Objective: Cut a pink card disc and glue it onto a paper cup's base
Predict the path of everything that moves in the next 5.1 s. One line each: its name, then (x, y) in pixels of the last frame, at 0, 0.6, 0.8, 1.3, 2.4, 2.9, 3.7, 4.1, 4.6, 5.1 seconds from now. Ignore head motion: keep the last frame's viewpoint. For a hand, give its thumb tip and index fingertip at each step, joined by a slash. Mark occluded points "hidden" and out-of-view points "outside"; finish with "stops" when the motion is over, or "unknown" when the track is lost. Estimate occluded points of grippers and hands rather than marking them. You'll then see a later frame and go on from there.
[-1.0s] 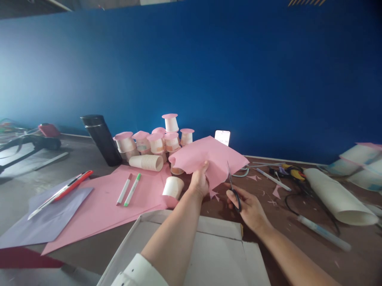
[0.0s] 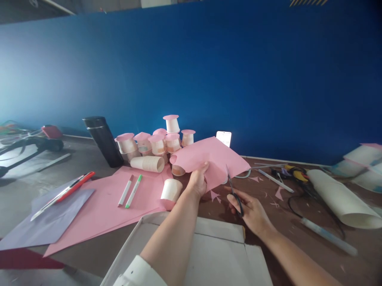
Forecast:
pink card sheet: (211, 159) (214, 162) (215, 163) (216, 162) (217, 163) (217, 162) (223, 167) stops
black-handled scissors: (233, 191) (234, 191) (235, 191) (235, 191) (236, 192) (235, 193) (240, 196) stops
left hand: (208, 162)/(208, 161) (211, 163)/(209, 160) (212, 164)/(212, 161) (212, 164)/(211, 161) (211, 163)/(211, 162) (212, 163)/(212, 162) (219, 166)/(216, 164) (219, 166)/(214, 162) (219, 166)/(215, 163) (226, 177)/(223, 173)
right hand: (227, 195)/(222, 188) (229, 194)/(224, 188) (230, 195)/(225, 190) (230, 194)/(225, 189) (231, 197)/(225, 194) (231, 199)/(226, 195) (236, 202)/(231, 198) (236, 203)/(234, 204) (236, 203)/(237, 207) (236, 203)/(234, 205)

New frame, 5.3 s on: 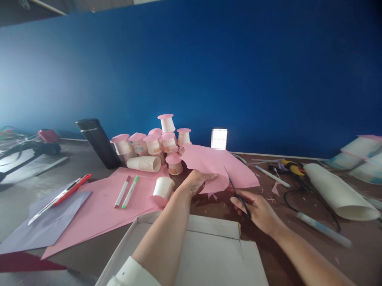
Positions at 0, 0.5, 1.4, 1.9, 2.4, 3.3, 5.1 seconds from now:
left hand: (220, 175)/(217, 173) (220, 175)/(217, 174) (217, 176)/(215, 175) (217, 175)/(212, 175) (219, 173)/(212, 173) (217, 173)/(207, 172) (219, 178)/(209, 176)
right hand: (231, 200)/(229, 201) (231, 200)/(233, 205) (229, 203)/(238, 210) (229, 202)/(237, 211) (229, 199)/(227, 193) (227, 203)/(227, 184) (238, 201)/(233, 200)

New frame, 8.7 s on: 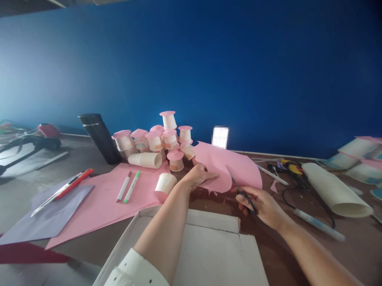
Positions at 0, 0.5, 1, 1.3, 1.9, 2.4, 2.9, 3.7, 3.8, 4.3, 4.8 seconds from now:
pink card sheet: (226, 165) (226, 165) (225, 165) (226, 163) (246, 166) (241, 169) stops
black-handled scissors: (240, 190) (240, 190) (239, 190) (240, 188) (245, 183) stops
left hand: (222, 176)/(209, 175) (222, 176)/(207, 174) (220, 177)/(205, 174) (221, 171)/(212, 171) (236, 166)/(234, 167) (234, 168)/(229, 171) (236, 168)/(231, 172) (236, 168)/(231, 172) stops
right hand: (235, 196)/(231, 195) (236, 196)/(231, 194) (236, 198)/(232, 198) (237, 195)/(239, 201) (238, 186)/(237, 191) (233, 192)/(231, 190) (237, 188)/(233, 191) (238, 187)/(239, 200) (238, 187)/(239, 200) (238, 187)/(239, 198) (237, 188)/(237, 193)

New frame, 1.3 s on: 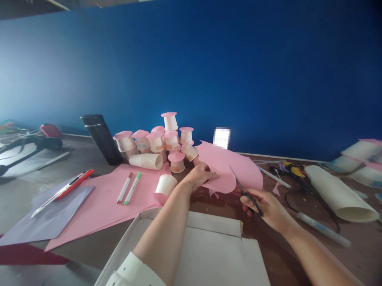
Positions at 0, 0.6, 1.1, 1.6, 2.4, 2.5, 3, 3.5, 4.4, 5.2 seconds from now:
pink card sheet: (228, 165) (248, 169) (243, 171) (246, 172) (246, 172) (246, 171) (246, 172) stops
left hand: (223, 173)/(213, 173) (239, 168)/(236, 169) (236, 170)/(230, 174) (238, 171)/(233, 174) (238, 170)/(233, 174) (237, 170)/(232, 174) (237, 170)/(232, 174) (235, 171)/(231, 174) stops
right hand: (239, 198)/(241, 203) (240, 189)/(238, 194) (235, 194)/(233, 192) (239, 191)/(235, 193) (240, 190)/(241, 203) (240, 190)/(241, 203) (240, 190)/(241, 201) (239, 190)/(239, 196) (236, 192)/(237, 200) (239, 192)/(243, 205)

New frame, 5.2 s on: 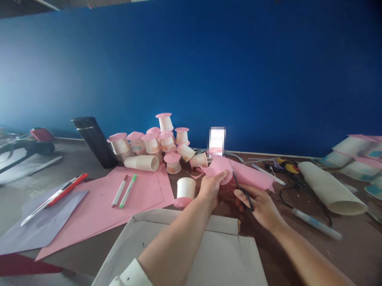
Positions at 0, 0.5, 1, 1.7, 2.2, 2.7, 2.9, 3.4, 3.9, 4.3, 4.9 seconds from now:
right hand: (234, 190)/(238, 203) (234, 190)/(236, 201) (234, 190)/(234, 198) (233, 190)/(233, 197) (231, 194)/(229, 193) (234, 190)/(229, 177) (234, 190)/(230, 176) (237, 190)/(228, 186) stops

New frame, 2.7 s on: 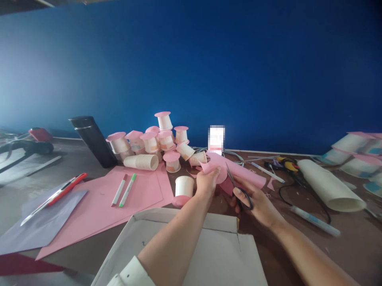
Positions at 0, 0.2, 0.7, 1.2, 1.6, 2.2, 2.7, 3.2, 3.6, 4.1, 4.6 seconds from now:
pink card sheet: (235, 172) (236, 172) (240, 174) (242, 175) (243, 174) (245, 173) (246, 173) (247, 174) (248, 174) stops
right hand: (233, 188)/(228, 176) (233, 189)/(229, 175) (236, 188)/(228, 185) (237, 187)/(229, 186) (236, 187)/(230, 187) (236, 187)/(230, 186) (235, 188)/(230, 186) (235, 188)/(230, 186) (234, 189)/(230, 187) stops

